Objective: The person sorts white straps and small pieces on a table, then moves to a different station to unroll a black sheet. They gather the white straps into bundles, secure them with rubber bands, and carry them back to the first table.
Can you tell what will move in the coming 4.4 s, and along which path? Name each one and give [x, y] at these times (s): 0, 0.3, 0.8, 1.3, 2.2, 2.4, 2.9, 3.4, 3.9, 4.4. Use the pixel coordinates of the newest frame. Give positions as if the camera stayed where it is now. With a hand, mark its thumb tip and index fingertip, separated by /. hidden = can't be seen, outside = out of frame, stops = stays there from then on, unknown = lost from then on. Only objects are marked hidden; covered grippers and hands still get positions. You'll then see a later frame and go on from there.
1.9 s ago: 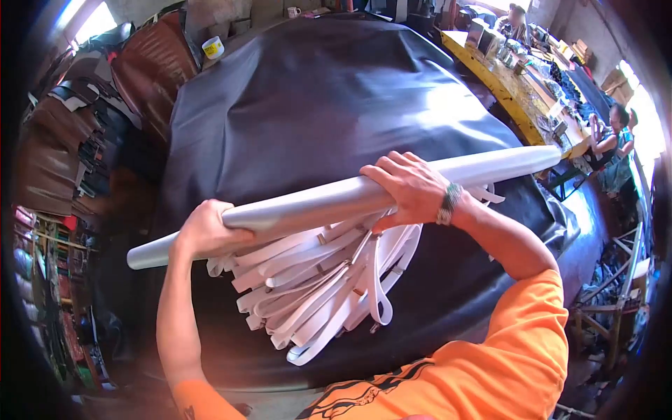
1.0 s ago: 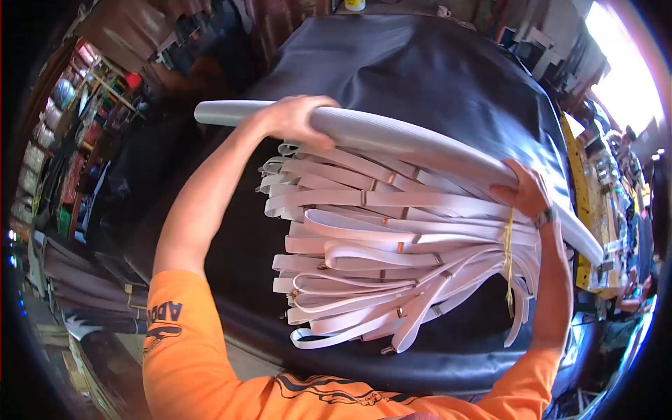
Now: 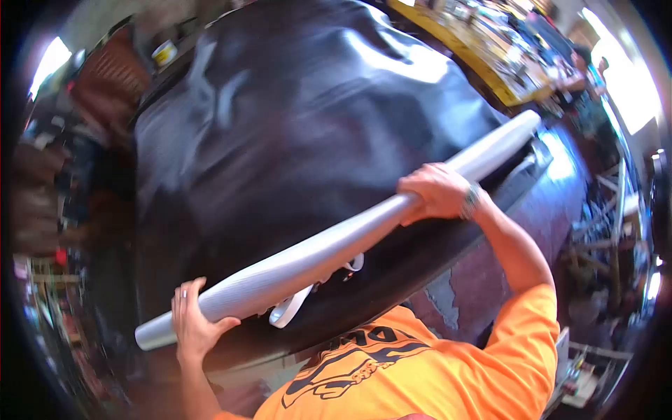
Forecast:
roll of black sheet with silver-grey backing: [336, 245] [345, 225] [323, 193] [261, 168] [221, 152] [235, 214] [293, 285] [299, 245] [267, 202] [262, 155]
left hand: [244, 323]/[202, 282] [225, 304]/[199, 296] [235, 286]/[197, 254] [208, 235]/[181, 222] [168, 227]/[150, 218] [176, 285]/[152, 272] [212, 338]/[181, 319] [221, 322]/[178, 290] [224, 286]/[177, 254] [192, 259]/[156, 224]
right hand: [414, 225]/[400, 190] [400, 219]/[391, 187] [380, 178]/[366, 155] [354, 135]/[336, 99] [355, 82]/[353, 61] [408, 128]/[404, 96] [429, 244]/[413, 196] [396, 207]/[384, 172] [352, 164]/[337, 132] [322, 130]/[309, 90]

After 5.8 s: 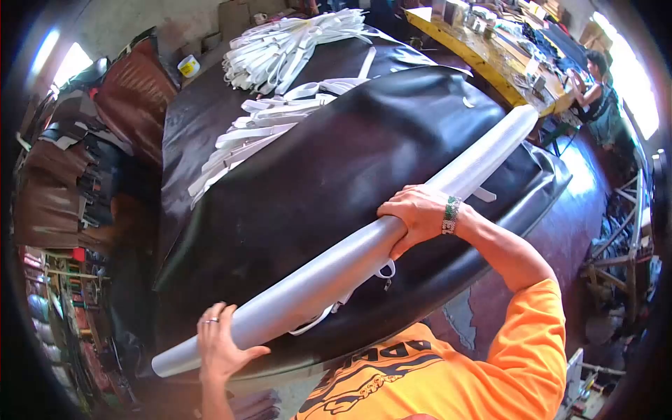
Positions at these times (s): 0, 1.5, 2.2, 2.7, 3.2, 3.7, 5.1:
roll of black sheet with silver-grey backing: [336, 271] [242, 297] [325, 374] outside outside outside hidden
left hand: [269, 346]/[231, 309] [221, 305]/[203, 282] outside/[246, 418] outside outside outside outside
right hand: [402, 254]/[385, 216] [354, 228]/[335, 201] [476, 209]/[465, 207] [480, 298]/[461, 249] unknown

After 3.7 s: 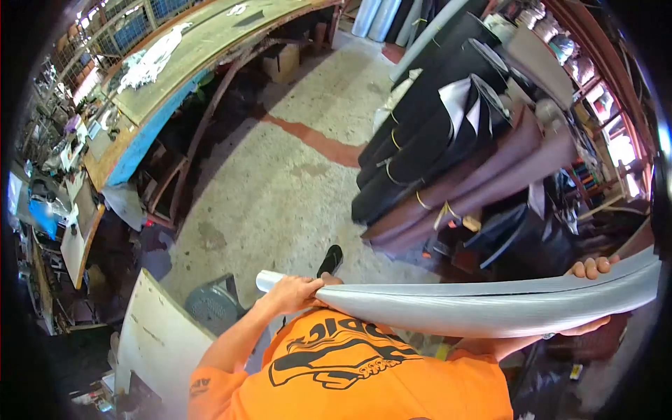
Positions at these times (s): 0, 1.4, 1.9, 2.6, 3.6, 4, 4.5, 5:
roll of black sheet with silver-grey backing: [430, 309] [393, 3] outside [455, 16] [455, 20] [455, 20] [455, 20] hidden
left hand: [321, 302]/[318, 288] [352, 48]/[354, 49] [384, 35]/[387, 36] [433, 23]/[441, 22] [400, 27]/[401, 30] [400, 34]/[403, 39] [381, 45]/[382, 46] [364, 97]/[365, 103]
right hand: [605, 325]/[614, 252] outside outside [438, 14]/[447, 19] [369, 46]/[364, 48] [345, 38]/[342, 40] [308, 55]/[307, 60] [297, 71]/[296, 75]

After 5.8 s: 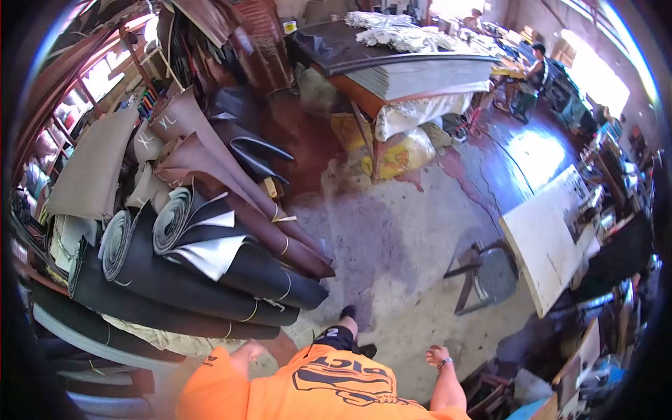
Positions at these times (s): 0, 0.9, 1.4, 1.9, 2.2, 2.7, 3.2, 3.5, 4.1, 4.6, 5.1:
large tied bundle of white straps: [410, 39] [410, 39] [410, 39] [410, 39] [410, 39] [410, 39] [410, 39] [410, 39] [409, 57] [396, 44] [394, 51]
left hand: [271, 350]/[264, 351] [339, 217]/[332, 221] [324, 176]/[323, 185] [302, 105]/[302, 108] [313, 51]/[313, 52] [334, 34]/[334, 36] [339, 30]/[339, 32] [351, 23]/[351, 25] [398, 31]/[400, 36] [393, 32]/[394, 35] [389, 31]/[390, 34]
right hand: [428, 350]/[427, 347] [432, 224]/[428, 226] [357, 65]/[354, 69] [330, 61]/[334, 61] [324, 64]/[330, 61] [325, 59]/[331, 61] [357, 38]/[357, 39] [402, 36]/[405, 39] [440, 67]/[448, 69] [410, 41]/[412, 49] [412, 61]/[420, 65]

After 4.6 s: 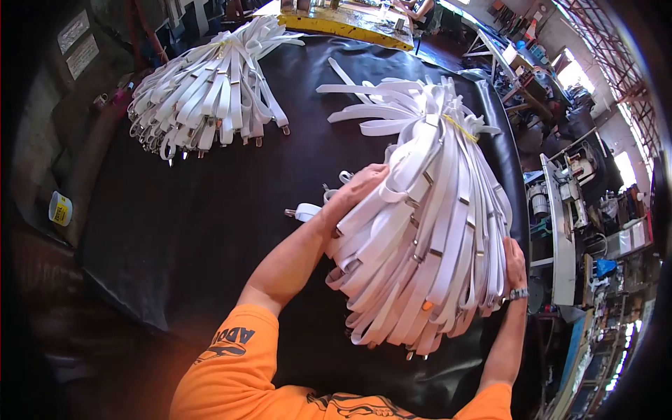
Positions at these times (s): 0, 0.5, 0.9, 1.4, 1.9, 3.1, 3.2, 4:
large tied bundle of white straps: [425, 215] [428, 236] [429, 237] [445, 252] [431, 257] [443, 232] stops
left hand: [399, 174]/[406, 181] [392, 180]/[375, 173] [352, 125]/[352, 114] [381, 253]/[389, 241] [357, 265]/[355, 239] [288, 302]/[295, 290] [271, 292]/[278, 286] [179, 114]/[162, 99]
right hand: [507, 238]/[502, 247] [510, 279]/[516, 272] [508, 276]/[515, 271] [510, 272]/[515, 268] [509, 257]/[512, 254] [566, 290]/[559, 279] [571, 307]/[563, 294] [226, 100]/[247, 99]

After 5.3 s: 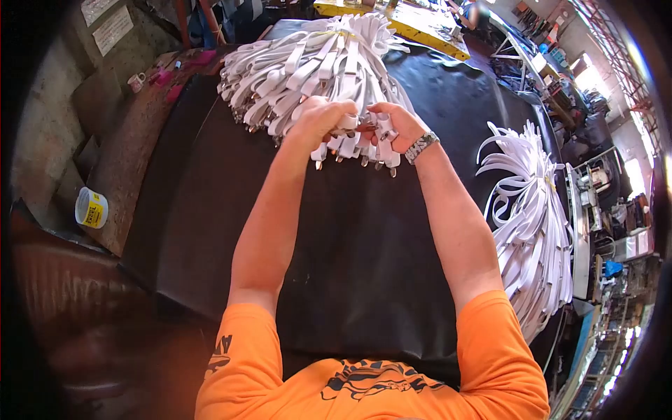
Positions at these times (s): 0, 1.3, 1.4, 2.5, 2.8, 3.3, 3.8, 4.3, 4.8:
large tied bundle of white straps: [532, 226] [532, 226] [532, 226] [521, 249] [521, 254] [519, 253] stops
handful of white straps: [355, 121] [371, 204] [372, 226] [335, 295] [397, 297] [391, 292] stops
left hand: [359, 112]/[348, 125] [324, 167]/[387, 179] [333, 179]/[406, 187] [326, 261]/[332, 272] [404, 271]/[403, 275] stops
right hand: [368, 110]/[364, 120] [390, 265]/[380, 246] [389, 303]/[376, 279] [541, 236]/[566, 235] [549, 246]/[559, 242] [559, 247]/[562, 247] [551, 239]/[560, 240] [555, 245]/[561, 245] [548, 242]/[556, 237]

